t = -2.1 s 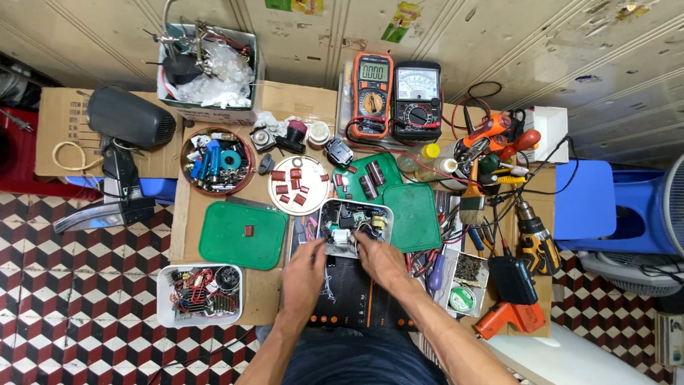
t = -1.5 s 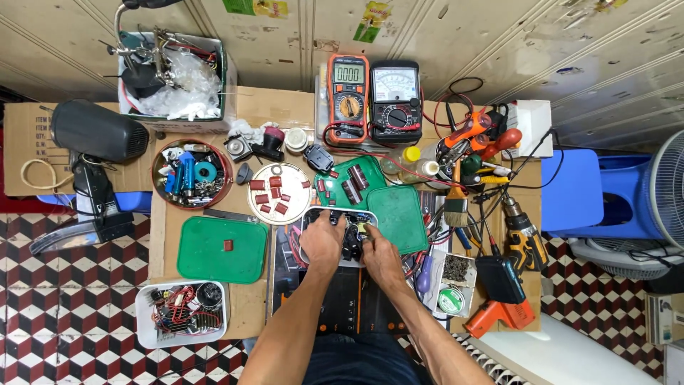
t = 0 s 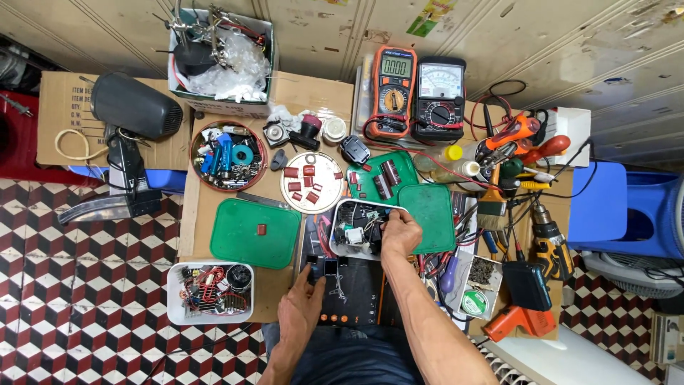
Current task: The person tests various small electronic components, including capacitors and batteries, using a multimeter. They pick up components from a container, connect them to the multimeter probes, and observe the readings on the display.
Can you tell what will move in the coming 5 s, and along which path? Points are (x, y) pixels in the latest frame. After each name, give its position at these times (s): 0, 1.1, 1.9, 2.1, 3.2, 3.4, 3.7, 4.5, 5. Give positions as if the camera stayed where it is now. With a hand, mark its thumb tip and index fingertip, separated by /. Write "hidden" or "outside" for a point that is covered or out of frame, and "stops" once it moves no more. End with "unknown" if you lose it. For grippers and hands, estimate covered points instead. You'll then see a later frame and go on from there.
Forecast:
round black component with wires: hidden (355, 234) (376, 238) (339, 244) hidden hidden hidden hidden hidden
black block component: hidden hidden hidden hidden hidden hidden (371, 243) (366, 274) (358, 264)
left hand: (322, 281)/(305, 267) (365, 243)/(356, 230) (379, 247)/(376, 233) (343, 261)/(340, 243) (352, 250)/(350, 249) (346, 249)/(339, 250) (343, 248)/(339, 248) (345, 245)/(344, 238) (356, 245)/(347, 233)
right hand: (394, 210)/(392, 209) (378, 233)/(391, 215) (385, 252)/(386, 234) (424, 237)/(418, 224) (387, 251)/(383, 235) (393, 244)/(387, 225) (372, 248)/(373, 240) (375, 272)/(369, 270) (384, 240)/(378, 229)

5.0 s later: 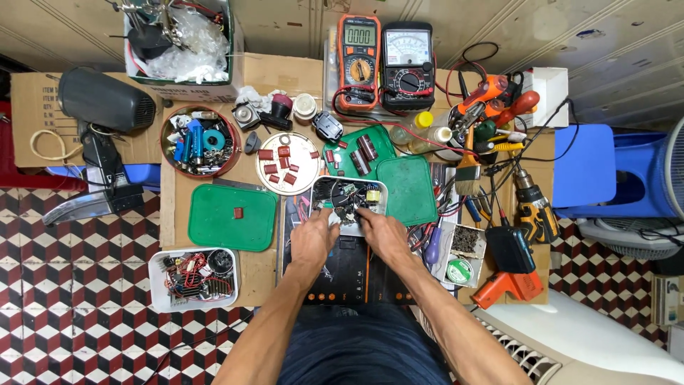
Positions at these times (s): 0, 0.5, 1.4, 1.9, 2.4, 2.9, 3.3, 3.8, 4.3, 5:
black block component: (346, 244) (346, 244) (346, 244) (346, 244) (346, 244) (345, 251) (344, 249) (330, 261) hidden hidden
left hand: (337, 226)/(328, 215) (325, 224)/(317, 220) (327, 212)/(322, 198) (325, 264)/(316, 257) (318, 250)/(312, 240) (349, 257)/(346, 250) (361, 270)/(365, 257) (338, 269)/(330, 257) (310, 277)/(302, 262) (291, 270)/(300, 258)
right hand: (364, 220)/(359, 209) (351, 216)/(352, 206) (342, 212)/(347, 209) (336, 200)/(335, 179) (345, 206)/(347, 201) (341, 195)/(342, 184) (359, 227)/(353, 229) (341, 256)/(340, 253) (367, 217)/(368, 196) (360, 219)/(356, 211)

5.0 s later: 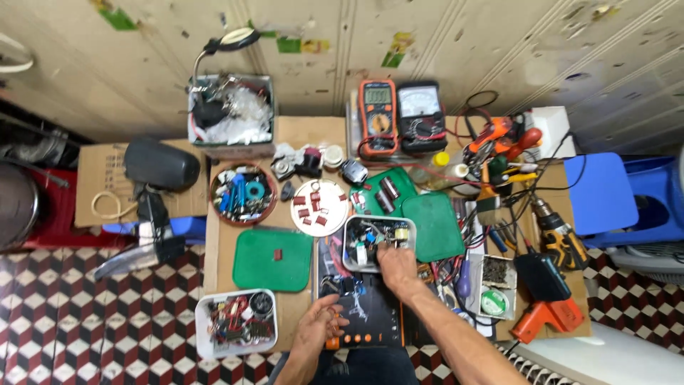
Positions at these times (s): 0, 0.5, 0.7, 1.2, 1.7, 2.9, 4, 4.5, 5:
red film capacitor: (278, 255) (278, 255) (278, 255) (278, 255) (278, 255) (281, 257) (357, 283) (369, 283) (343, 277)
left hand: (330, 312)/(336, 300) (354, 291)/(354, 284) (344, 296)/(346, 292) (250, 352)/(257, 344) (240, 331)/(218, 313) (279, 270)/(268, 253) (357, 299)/(359, 275) (364, 294)/(370, 279) (339, 281)/(341, 272)
right hand: (390, 258)/(385, 251) (405, 264)/(406, 260) (388, 277)/(386, 276) (308, 326)/(305, 310) (300, 333)/(299, 319) (319, 313)/(321, 321) (366, 311)/(371, 285) (374, 308)/(382, 287) (378, 291)/(384, 281)

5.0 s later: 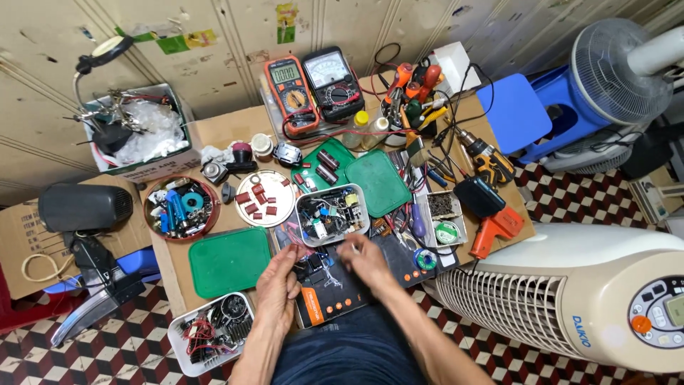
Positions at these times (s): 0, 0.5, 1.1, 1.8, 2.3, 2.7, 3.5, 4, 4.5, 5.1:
red film capacitor: (300, 249) (289, 241) (312, 226) (344, 213) (404, 155) (390, 172) (360, 207) (329, 234) (328, 236) (327, 240)
red multimeter probe: hidden hidden hidden (427, 132) (416, 149) (368, 193) (370, 215) (342, 226) (385, 236) (362, 234)
black multimeter probe: hidden hidden hidden (433, 131) (414, 142) (398, 167) (366, 219) (337, 237) (374, 228) (352, 230)
left hand: (293, 253)/(295, 245) (286, 242)/(287, 235) (310, 229)/(317, 227) (344, 214)/(351, 219) (410, 160)/(416, 163) (355, 192)/(362, 201) (360, 215)/(365, 225) (327, 238)/(333, 248) (322, 259)/(323, 255) (314, 252)/(326, 246)
right hand: (338, 251)/(343, 241) (397, 214)/(392, 224) (421, 164)/(429, 138) (431, 137)/(430, 139) (451, 113)/(441, 106) (451, 173)/(421, 174) (421, 231)/(390, 250) (437, 190)/(433, 193) (363, 242)/(359, 233) (333, 238)/(333, 240)

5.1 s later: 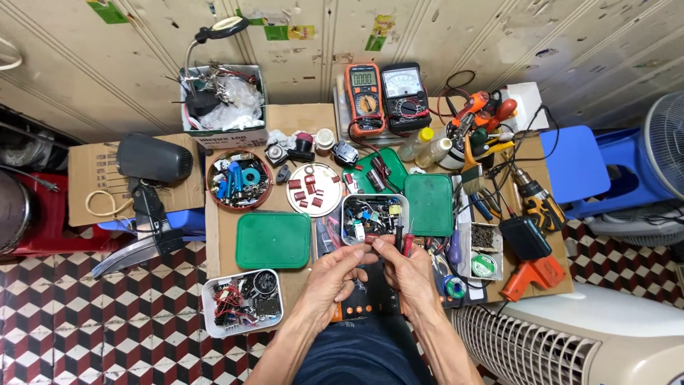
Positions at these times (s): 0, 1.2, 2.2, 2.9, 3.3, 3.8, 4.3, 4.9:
red film capacitor: (370, 244) (358, 240) (353, 229) (360, 238) (357, 239) (356, 243) stops
red multimeter probe: (407, 246) (380, 260) (387, 268) (391, 270) (390, 273) hidden hidden (380, 279)
black multimeter probe: (399, 240) (369, 253) (358, 272) (365, 278) (364, 277) (360, 276) stops
left hand: (358, 252)/(369, 249) (353, 245)/(359, 242) (338, 241)/(344, 241) (349, 247)/(352, 247) (345, 249)/(346, 247) (344, 250)/(348, 251) stops
right hand: (379, 243)/(377, 245) (369, 259)/(371, 272) (375, 246)/(363, 235) (375, 251)/(364, 246) (373, 255)/(361, 246) (371, 259)/(362, 254) stops

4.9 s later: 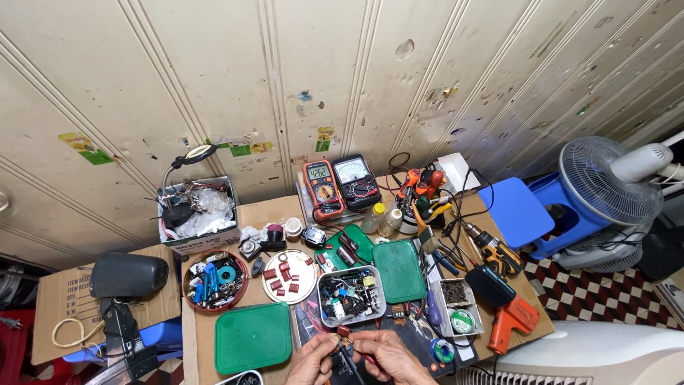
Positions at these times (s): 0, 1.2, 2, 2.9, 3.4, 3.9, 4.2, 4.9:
red film capacitor: (343, 330) (359, 332) hidden hidden hidden hidden hidden hidden
red film capacitor: hidden hidden (343, 249) (349, 315) (344, 317) (348, 308) (343, 309) (336, 313)
red multimeter probe: (370, 360) (382, 363) (382, 332) (379, 327) (377, 324) (380, 326) (371, 333) (356, 346)
black multimeter probe: (351, 365) (364, 369) (365, 347) (392, 326) (369, 318) (372, 315) (363, 323) (346, 343)
left hand: (334, 340)/(337, 338) (348, 340)/(350, 340) (340, 352)/(343, 348) (343, 313)/(345, 298) (337, 319)/(340, 305) (337, 325)/(343, 313) (332, 323)/(336, 310) (330, 327)/(331, 312)
right hand: (357, 344)/(349, 339) (371, 347)/(364, 343) (348, 253)/(345, 260) (387, 331)/(379, 328) (358, 324)/(358, 330) (359, 319)/(359, 321) (351, 328)/(350, 330) (338, 350)/(339, 334)

